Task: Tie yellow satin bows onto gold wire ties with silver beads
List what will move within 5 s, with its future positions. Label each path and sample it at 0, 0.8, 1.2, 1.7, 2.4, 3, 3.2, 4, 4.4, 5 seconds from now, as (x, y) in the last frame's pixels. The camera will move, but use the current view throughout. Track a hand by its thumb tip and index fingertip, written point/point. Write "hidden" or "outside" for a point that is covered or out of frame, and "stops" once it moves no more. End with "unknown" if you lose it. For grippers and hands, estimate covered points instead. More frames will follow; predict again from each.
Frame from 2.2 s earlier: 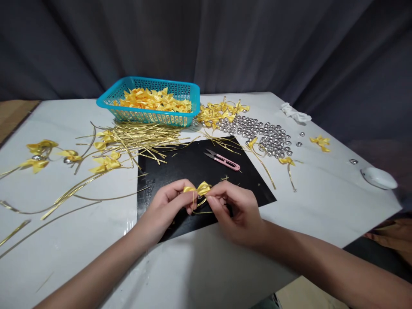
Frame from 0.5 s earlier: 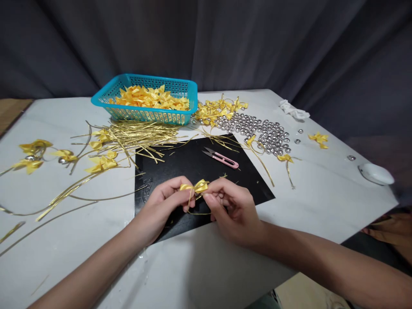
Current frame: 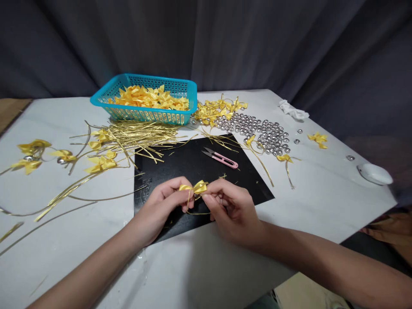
yellow satin bow: (194, 188) (192, 185) (192, 186) (193, 187) (195, 193) (200, 197) stops
gold wire tie: (196, 210) (195, 208) (195, 207) (193, 201) (197, 198) (200, 203) (199, 204) (199, 205) stops
left hand: (194, 191)/(188, 204) (191, 187)/(185, 200) (193, 188)/(187, 200) (192, 188)/(187, 203) (199, 193)/(193, 207) (201, 197)/(192, 210) stops
right hand: (204, 196)/(204, 203) (200, 192)/(195, 197) (201, 192)/(194, 199) (200, 195)/(198, 202) (202, 192)/(204, 194) (206, 195)/(201, 192) (204, 197)/(198, 197) stops

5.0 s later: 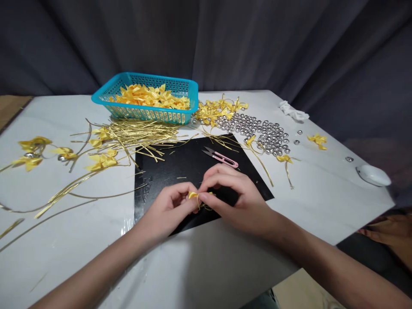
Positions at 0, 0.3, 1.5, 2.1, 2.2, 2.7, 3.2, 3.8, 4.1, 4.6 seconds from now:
yellow satin bow: (198, 197) (202, 198) (198, 195) (197, 195) (196, 194) (195, 191) (192, 184) (194, 186) (194, 187) (194, 192)
gold wire tie: (202, 205) (203, 196) (203, 204) (202, 206) (202, 206) (199, 205) (196, 198) (189, 197) (191, 196) (197, 198)
left hand: (203, 196)/(194, 210) (202, 196)/(195, 210) (202, 195)/(197, 206) (202, 195)/(196, 207) (202, 194)/(196, 207) (199, 191)/(194, 204) (192, 185)/(189, 198) (194, 189)/(191, 202) (195, 187)/(191, 201) (199, 192)/(193, 206)
right hand: (202, 192)/(201, 196) (204, 182)/(206, 187) (205, 185)/(204, 192) (205, 192)/(204, 196) (204, 192)/(203, 196) (202, 186)/(201, 196) (209, 185)/(213, 193) (201, 196)/(197, 207) (201, 196)/(198, 202) (199, 188)/(197, 193)

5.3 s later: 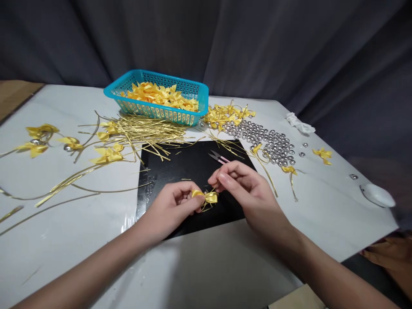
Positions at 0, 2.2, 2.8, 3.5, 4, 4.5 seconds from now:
yellow satin bow: (205, 197) (203, 191) (203, 184) (204, 186) (204, 187) (205, 190)
gold wire tie: (209, 198) (244, 188) (210, 192) stops
left hand: (207, 194)/(200, 209) (205, 190)/(200, 205) (202, 186)/(206, 192) (202, 188)/(206, 199) (202, 190)/(206, 200) (205, 192)/(207, 205)
right hand: (217, 173)/(215, 180) (278, 158)/(277, 156) (220, 190)/(207, 185) (217, 190)/(213, 196) (217, 192)/(212, 198) (214, 192)/(210, 199)

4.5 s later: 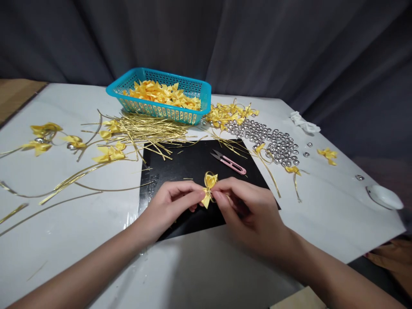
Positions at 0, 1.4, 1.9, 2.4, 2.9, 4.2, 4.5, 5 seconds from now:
yellow satin bow: (208, 190) (205, 184) (206, 186) (205, 185) stops
gold wire tie: (212, 191) (213, 183) (214, 183) (209, 181) stops
right hand: (217, 193)/(212, 199) (219, 189)/(209, 190) (220, 191)/(213, 194) (216, 186)/(208, 190) (217, 189)/(211, 191) (219, 189)/(208, 189) stops

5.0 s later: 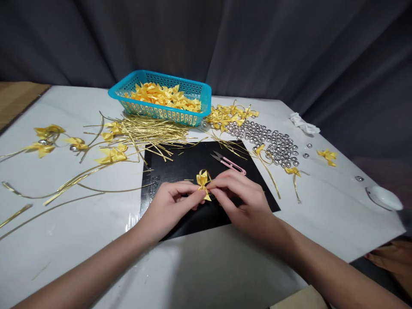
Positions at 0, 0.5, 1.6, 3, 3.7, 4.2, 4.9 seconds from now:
gold wire tie: (209, 183) (206, 186) (206, 190) (207, 195) (205, 195) (205, 195) (212, 190)
right hand: (215, 189)/(206, 191) (209, 186)/(206, 190) (211, 189)/(205, 192) (211, 195)/(205, 199) (209, 196)/(205, 200) (209, 195)/(205, 201) (223, 187)/(226, 193)

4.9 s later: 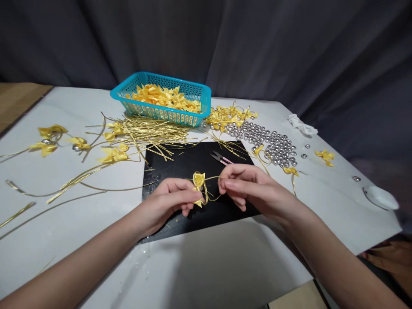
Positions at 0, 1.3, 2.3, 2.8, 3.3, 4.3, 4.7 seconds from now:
yellow satin bow: (199, 188) (207, 197) (206, 196) (206, 196) (209, 203) (206, 190) (204, 190)
gold wire tie: (212, 188) (206, 202) (245, 183) (257, 184) (249, 214) (236, 185) (215, 214)
left hand: (206, 195)/(200, 204) (209, 205)/(202, 212) (210, 206)/(206, 212) (211, 204)/(206, 211) (217, 214)/(207, 218) (214, 197)/(208, 206) (214, 197)/(208, 206)
right hand: (223, 184)/(225, 191) (193, 170)/(193, 180) (288, 115)/(289, 120) unknown

